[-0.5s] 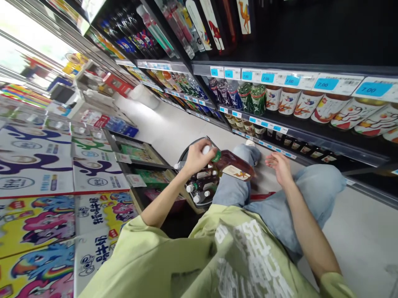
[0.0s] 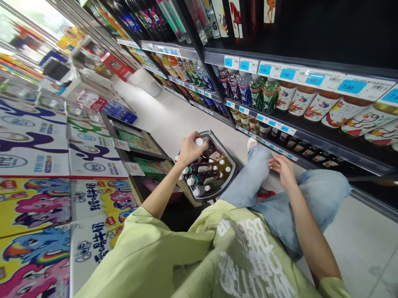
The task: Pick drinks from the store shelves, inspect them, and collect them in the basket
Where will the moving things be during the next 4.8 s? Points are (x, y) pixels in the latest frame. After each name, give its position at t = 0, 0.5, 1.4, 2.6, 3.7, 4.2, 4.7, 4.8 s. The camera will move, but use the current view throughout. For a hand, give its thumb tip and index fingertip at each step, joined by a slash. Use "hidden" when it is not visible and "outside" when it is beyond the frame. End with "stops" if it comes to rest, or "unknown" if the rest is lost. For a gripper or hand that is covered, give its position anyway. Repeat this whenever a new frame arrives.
dark tea bottle with white camel label: (212, 153) (216, 171) (218, 178) (216, 168) stops
left hand: (207, 141)/(202, 142) (214, 164)/(210, 164) (209, 189)/(212, 181) (254, 167)/(251, 155) (262, 152)/(261, 145) (256, 149)/(256, 144) (246, 140)/(246, 140) (246, 139)/(246, 140)
right hand: (273, 156)/(274, 158) (271, 157)/(273, 158) (272, 152)/(272, 155) (267, 154)/(267, 156) (264, 161)/(262, 155) (260, 160)/(256, 156) (257, 119)/(256, 124) (256, 97)/(252, 90)

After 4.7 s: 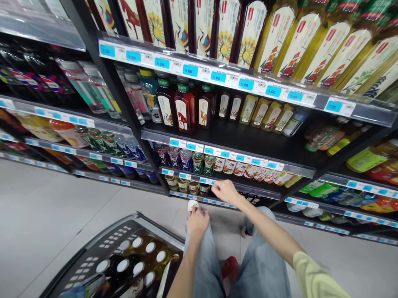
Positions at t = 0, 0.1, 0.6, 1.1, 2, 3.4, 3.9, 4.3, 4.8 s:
dark tea bottle with white camel label: (205, 108) (205, 108) (205, 107) (205, 108) hidden (242, 224) (242, 228) (237, 224) (236, 223)
left hand: (203, 210)/(202, 210) (203, 210)/(201, 210) (204, 211)/(202, 210) (202, 210)/(201, 211) (206, 210)/(204, 211) (230, 216)/(225, 211) (225, 214)/(223, 211) (221, 212)/(220, 210) (221, 209)/(219, 209)
right hand: (213, 187)/(214, 193) (212, 172)/(207, 167) (197, 114)/(212, 101) (197, 113)/(212, 106) unknown

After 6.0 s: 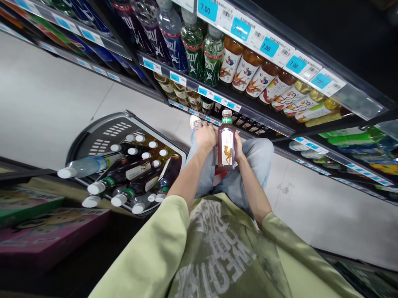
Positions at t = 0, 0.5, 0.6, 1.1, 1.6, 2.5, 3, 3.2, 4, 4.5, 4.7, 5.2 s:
dark tea bottle with white camel label: (226, 144) (226, 144) (226, 143) (226, 144) (225, 144) (228, 153) (225, 153) (222, 153) (224, 151) (225, 150) (225, 150) (228, 154)
right hand: (234, 131)/(220, 135) (233, 129)/(220, 134) (234, 129)/(220, 134) (233, 129)/(220, 134) (236, 131)/(221, 134) (238, 137)/(224, 141) (230, 136)/(217, 144) (225, 139)/(220, 140) (230, 133)/(217, 143) (232, 133)/(217, 141) (233, 133)/(217, 142) (239, 136)/(221, 142)

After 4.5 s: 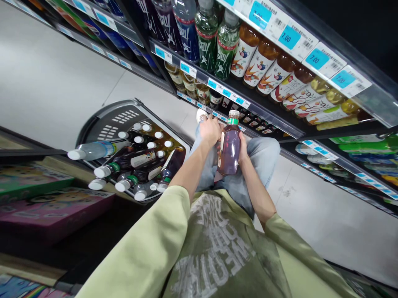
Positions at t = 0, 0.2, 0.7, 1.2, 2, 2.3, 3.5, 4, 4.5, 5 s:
right hand: (239, 129)/(223, 137) (239, 130)/(222, 138) (246, 133)/(226, 138) (237, 136)/(224, 141) (235, 134)/(229, 136) (236, 132)/(238, 129) unknown

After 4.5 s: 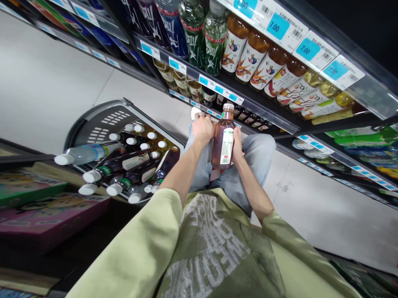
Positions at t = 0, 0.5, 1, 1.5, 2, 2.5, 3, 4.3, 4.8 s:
dark tea bottle with white camel label: (223, 141) (224, 140) (224, 140) (224, 140) (224, 140) (223, 141) (224, 142) (232, 149) (225, 147)
right hand: (235, 126)/(229, 129) (235, 127)/(230, 129) (236, 127)/(230, 129) (233, 128)/(230, 128) (231, 128)/(230, 128) (225, 132)/(233, 129) (233, 127)/(224, 129) (240, 130)/(216, 138) (234, 133)/(224, 134)

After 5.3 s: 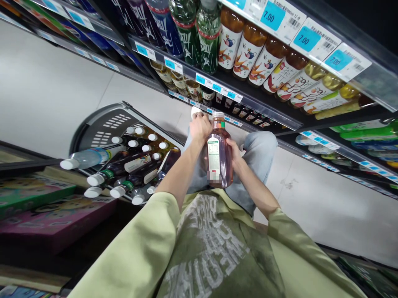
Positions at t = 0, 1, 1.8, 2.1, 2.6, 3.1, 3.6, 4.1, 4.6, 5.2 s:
dark tea bottle with white camel label: (220, 154) (235, 149) (238, 147) (242, 148) (240, 147) (239, 147) (237, 145) (226, 145) (219, 140) (220, 144)
right hand: (224, 134)/(214, 139) (247, 126)/(225, 128) (245, 125)/(228, 126) (247, 127)/(231, 125) (246, 126)/(231, 125) (246, 125)/(229, 126) (246, 124)/(229, 126) (237, 123)/(226, 126) (233, 125)/(226, 126) (223, 123)/(222, 127)

